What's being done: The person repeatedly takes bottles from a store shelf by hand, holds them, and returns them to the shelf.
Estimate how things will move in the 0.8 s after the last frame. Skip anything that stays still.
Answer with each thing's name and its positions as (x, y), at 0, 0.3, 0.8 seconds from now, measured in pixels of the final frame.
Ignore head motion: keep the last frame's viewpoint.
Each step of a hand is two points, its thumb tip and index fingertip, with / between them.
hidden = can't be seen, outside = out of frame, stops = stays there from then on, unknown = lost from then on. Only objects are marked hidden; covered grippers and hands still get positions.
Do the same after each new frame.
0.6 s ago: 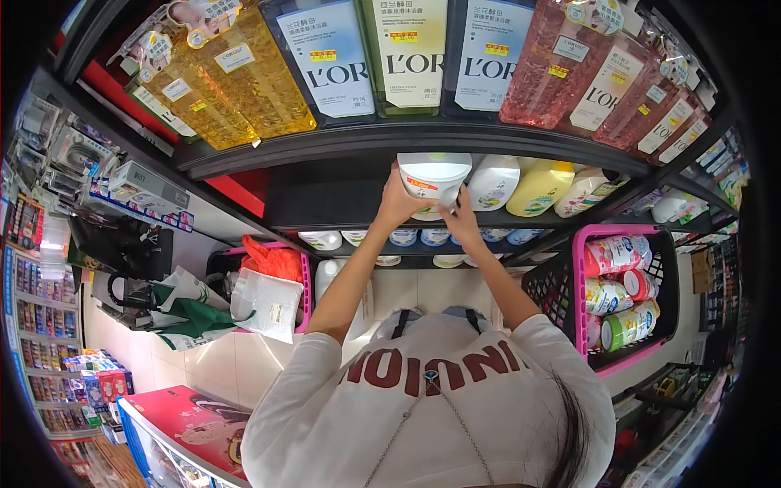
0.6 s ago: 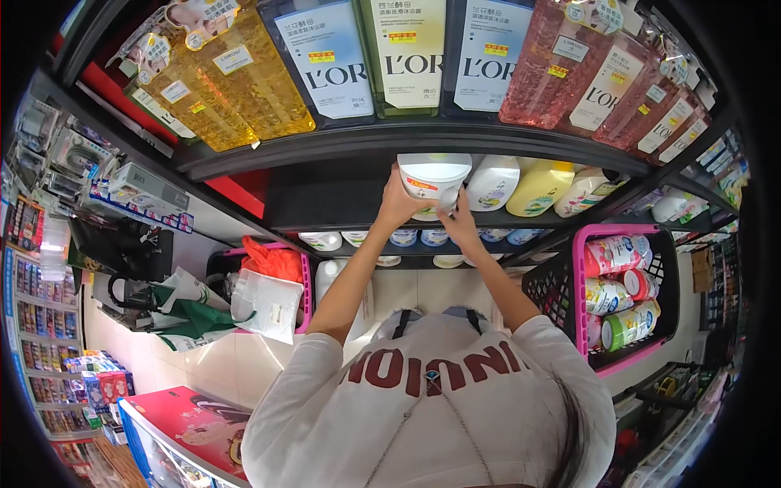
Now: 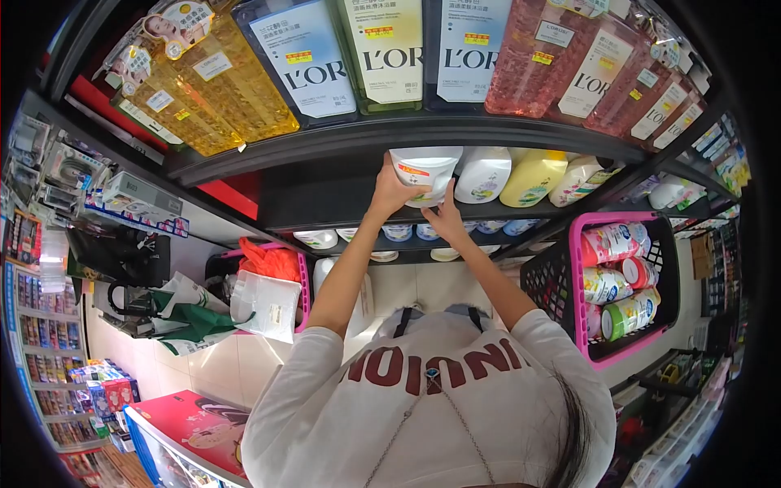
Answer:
left hand: (430, 191)/(401, 154) (422, 195)/(395, 165) (481, 320)/(477, 296)
right hand: (423, 211)/(455, 182) (434, 223)/(453, 196) (500, 313)/(497, 303)

